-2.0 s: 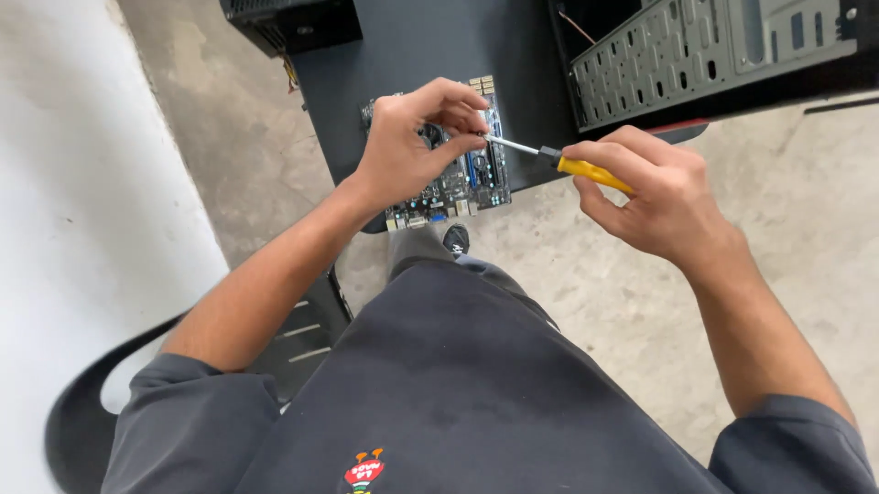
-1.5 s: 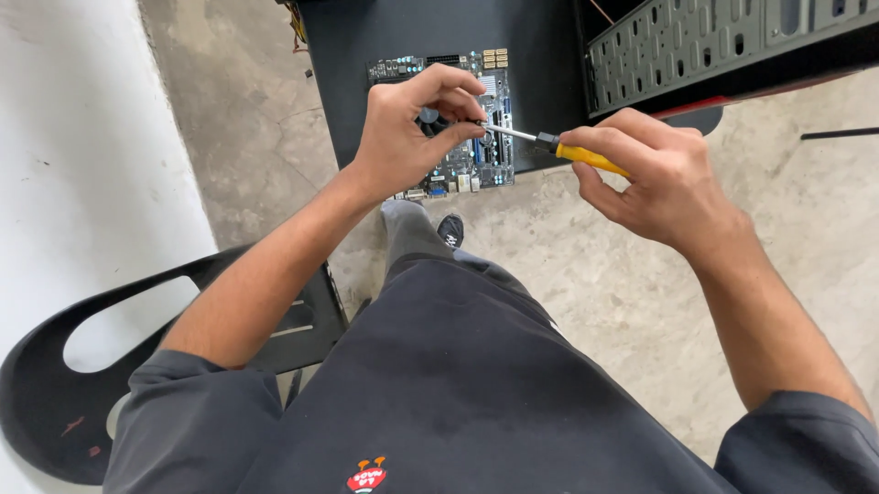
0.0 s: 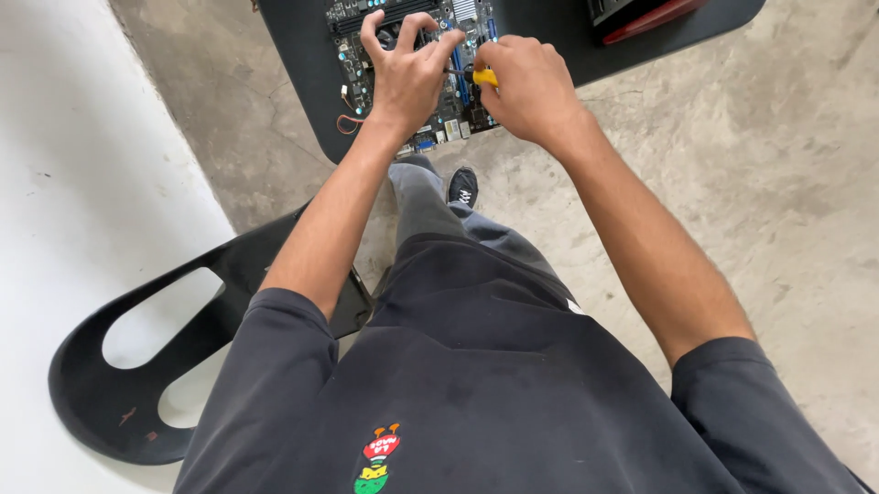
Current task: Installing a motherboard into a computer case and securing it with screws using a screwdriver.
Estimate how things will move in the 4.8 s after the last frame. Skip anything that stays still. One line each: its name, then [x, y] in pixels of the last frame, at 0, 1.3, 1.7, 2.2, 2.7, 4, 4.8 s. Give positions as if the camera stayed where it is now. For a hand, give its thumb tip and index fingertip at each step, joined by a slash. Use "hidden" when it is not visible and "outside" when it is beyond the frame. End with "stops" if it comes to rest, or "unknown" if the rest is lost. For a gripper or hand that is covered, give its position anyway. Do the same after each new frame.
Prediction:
yellow-handled screwdriver: [481, 77] [434, 47] [434, 52] [434, 57] hidden hidden [434, 57]
left hand: [427, 49]/[456, 33] [428, 58]/[437, 42] [443, 65]/[432, 59] [434, 67]/[439, 48] [439, 59]/[445, 18] [434, 47]/outside [451, 74]/outside
right hand: [488, 80]/[481, 70] [447, 42]/[448, 38] [435, 51]/[443, 32] [439, 64]/[427, 16] [436, 57]/[450, 30] [439, 22]/[436, 15] [435, 37]/[439, 27]

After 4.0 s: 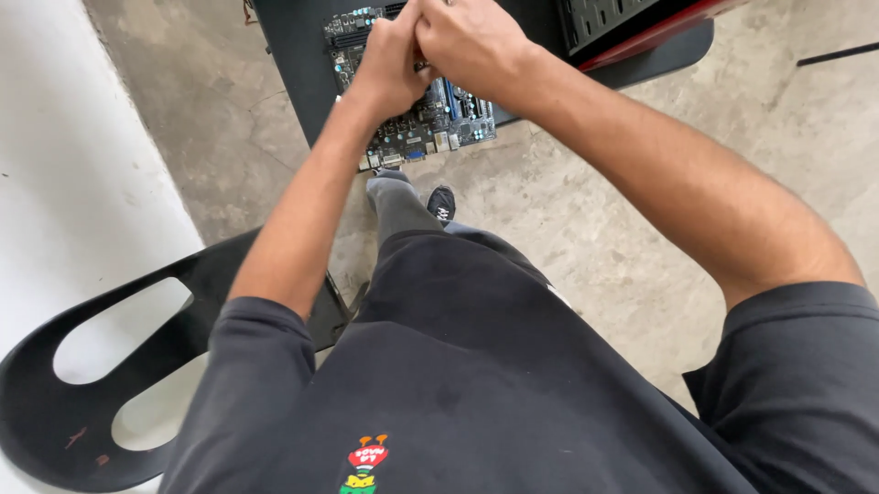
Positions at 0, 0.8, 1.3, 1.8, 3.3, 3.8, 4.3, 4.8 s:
yellow-handled screwdriver: hidden [433, 71] [538, 83] hidden hidden [487, 25] stops
left hand: [434, 62]/outside [449, 87]/[450, 5] [435, 70]/[433, 12] [424, 66]/outside [390, 121]/[343, 30] [372, 109]/[361, 62] [365, 76]/[352, 70] [363, 81]/[354, 70]
right hand: [438, 40]/[436, 34] [433, 54]/[438, 45] [437, 52]/[431, 39] [437, 55]/[437, 53] [503, 89]/[515, 49] [425, 111]/[419, 46] [418, 84]/[427, 65] [418, 100]/[424, 64]

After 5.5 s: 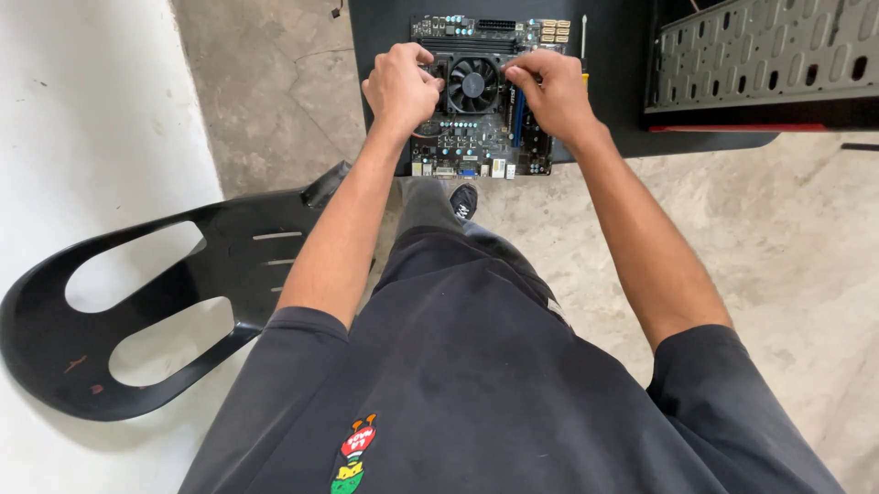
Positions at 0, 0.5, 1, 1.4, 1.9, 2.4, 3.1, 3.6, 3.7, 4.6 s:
left hand: [442, 85]/[432, 63] [437, 80]/[432, 64] [415, 157]/[410, 138] [396, 132]/[386, 132] [407, 106]/[398, 95] [411, 36]/[414, 29] [414, 52]/[415, 58] [417, 55]/[419, 54] [418, 54]/[419, 55] [396, 59]/[409, 71]
right hand: [507, 69]/[511, 80] [518, 59]/[528, 78] [554, 193]/[552, 187] [490, 87]/[484, 85] [423, 89]/[413, 80] [421, 40]/[421, 40] [517, 70]/[510, 69] [518, 81]/[511, 80] [518, 82]/[512, 80] [511, 84]/[508, 78]

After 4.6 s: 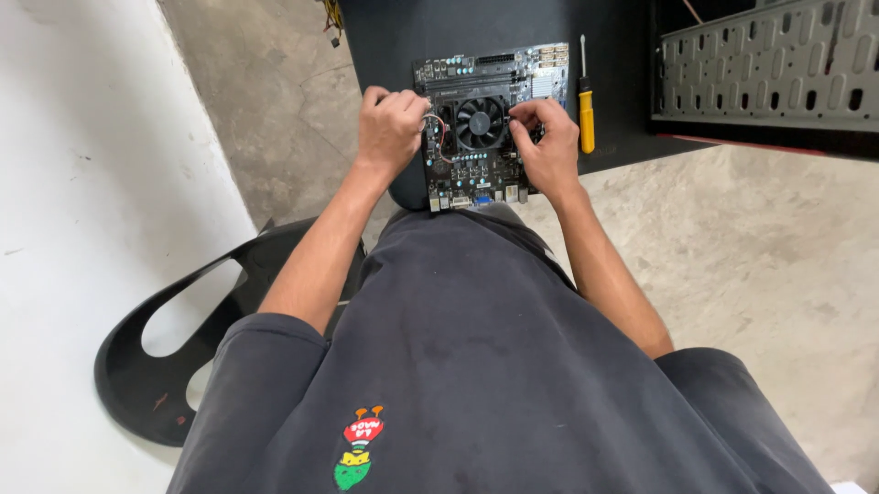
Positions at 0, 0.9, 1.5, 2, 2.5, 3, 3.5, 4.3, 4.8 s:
yellow-handled screwdriver: [585, 96] [585, 96] [585, 96] [585, 96] [592, 117] outside hidden hidden hidden
motherboard with CPU fan: [492, 128] [495, 123] outside outside outside stops
black open computer case: [766, 75] [766, 75] [766, 75] [766, 75] [766, 75] [766, 75] outside outside [764, 197]
left hand: [403, 109]/[417, 119] [373, 162]/[371, 140] [350, 219]/[347, 208] [338, 197]/[341, 190] [710, 13]/[722, 2] outside outside [752, 335]/[817, 321] [623, 262]/[624, 273]
right hand: [515, 122]/[512, 118] [489, 146]/[478, 89] [517, 17]/outside unknown

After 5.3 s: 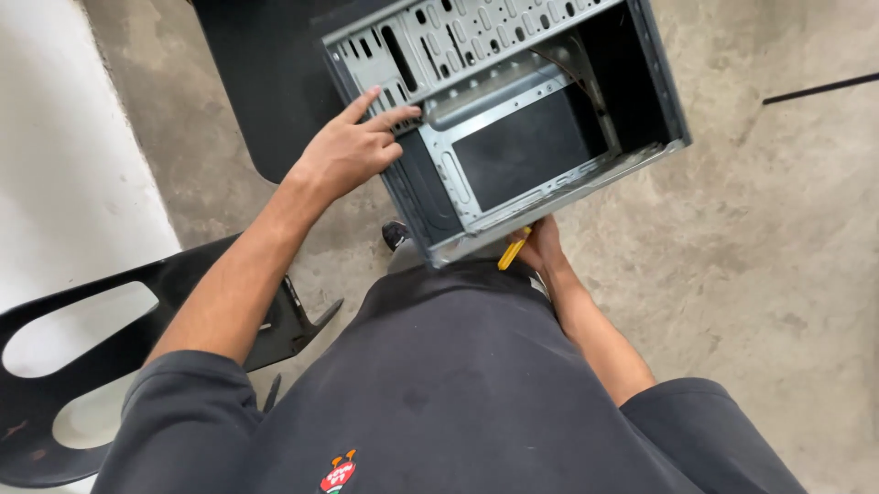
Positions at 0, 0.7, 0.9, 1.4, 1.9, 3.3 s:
yellow-handled screwdriver: [516, 246] outside outside outside hidden hidden
black open computer case: [505, 117] [477, 79] stops
left hand: [366, 148]/[377, 159] [460, 147]/[481, 132] [527, 130]/[532, 116] [536, 84]/[522, 81] [490, 75]/[490, 58] [490, 31]/[486, 34]
right hand: [527, 207]/[532, 221] outside outside outside [518, 120]/[532, 83] [550, 32]/[538, 22]

